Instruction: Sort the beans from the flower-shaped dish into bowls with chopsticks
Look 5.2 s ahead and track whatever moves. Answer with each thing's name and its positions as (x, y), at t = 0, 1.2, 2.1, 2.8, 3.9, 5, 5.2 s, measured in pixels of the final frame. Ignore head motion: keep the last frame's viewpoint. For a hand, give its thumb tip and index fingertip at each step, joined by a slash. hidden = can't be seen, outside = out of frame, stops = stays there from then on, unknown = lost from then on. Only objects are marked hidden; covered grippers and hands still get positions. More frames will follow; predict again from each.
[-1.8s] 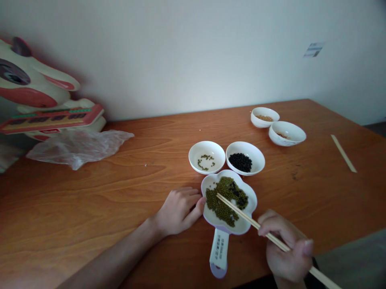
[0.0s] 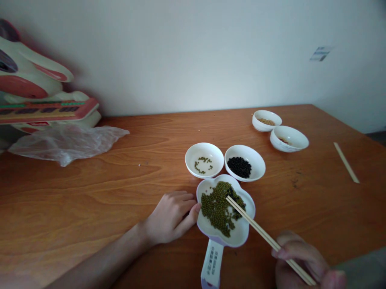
pair of wooden chopsticks: (276, 246) (257, 243) (259, 242) (263, 242) stops
right hand: (345, 282)/(282, 259) (320, 276)/(261, 254) (337, 286)/(266, 255) (330, 275)/(265, 254) (322, 272)/(262, 255) stops

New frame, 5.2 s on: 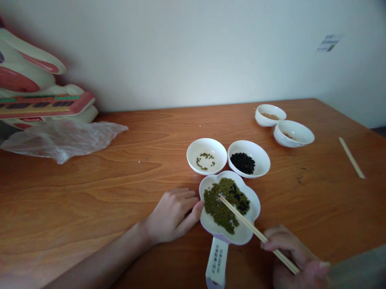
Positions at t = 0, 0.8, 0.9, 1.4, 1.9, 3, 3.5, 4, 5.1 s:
pair of wooden chopsticks: (269, 243) (268, 243) (269, 243) (270, 244) (275, 244) (268, 239) (275, 234) (274, 233) (278, 231)
right hand: (335, 275)/(268, 251) (318, 260)/(267, 251) (320, 260)/(268, 250) (331, 270)/(271, 253) outside/(279, 257) (351, 283)/(267, 243) (361, 284)/(272, 237) (353, 272)/(272, 237) outside/(277, 236)

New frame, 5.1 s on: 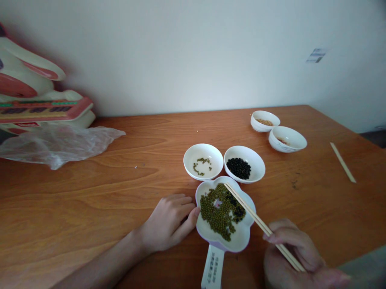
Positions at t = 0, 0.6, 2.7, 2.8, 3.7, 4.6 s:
pair of wooden chopsticks: (273, 237) (273, 242) hidden hidden (264, 247) (261, 247)

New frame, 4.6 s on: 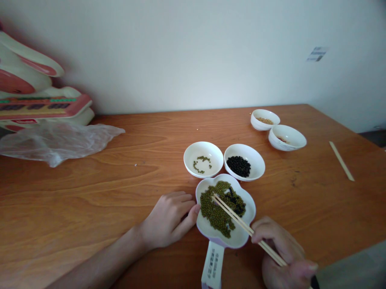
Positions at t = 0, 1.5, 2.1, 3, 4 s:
pair of wooden chopsticks: (261, 242) (272, 234) (263, 239) (269, 224) (264, 232)
right hand: (330, 280)/(256, 247) outside/(270, 238) (323, 266)/(256, 240) (369, 287)/(269, 228) (324, 254)/(258, 233)

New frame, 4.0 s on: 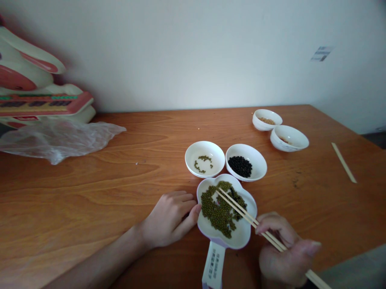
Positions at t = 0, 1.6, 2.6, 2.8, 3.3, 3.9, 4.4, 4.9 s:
pair of wooden chopsticks: (265, 233) hidden (269, 233) (268, 232) (270, 235) (271, 236) (273, 238) (271, 239)

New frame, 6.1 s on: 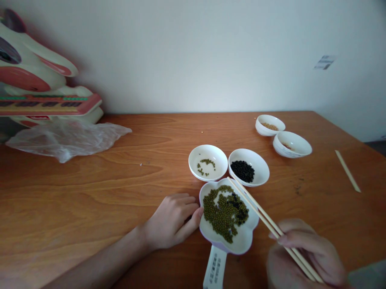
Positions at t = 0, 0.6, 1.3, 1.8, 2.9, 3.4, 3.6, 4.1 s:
pair of wooden chopsticks: (279, 235) (271, 239) (270, 240) (272, 243) (275, 249) (274, 252) (271, 256) (290, 272)
right hand: outside/(280, 244) (343, 287)/(266, 240) (331, 268)/(262, 241) (333, 269)/(266, 246) (337, 278)/(267, 249) outside/(270, 255) outside/(266, 263) outside

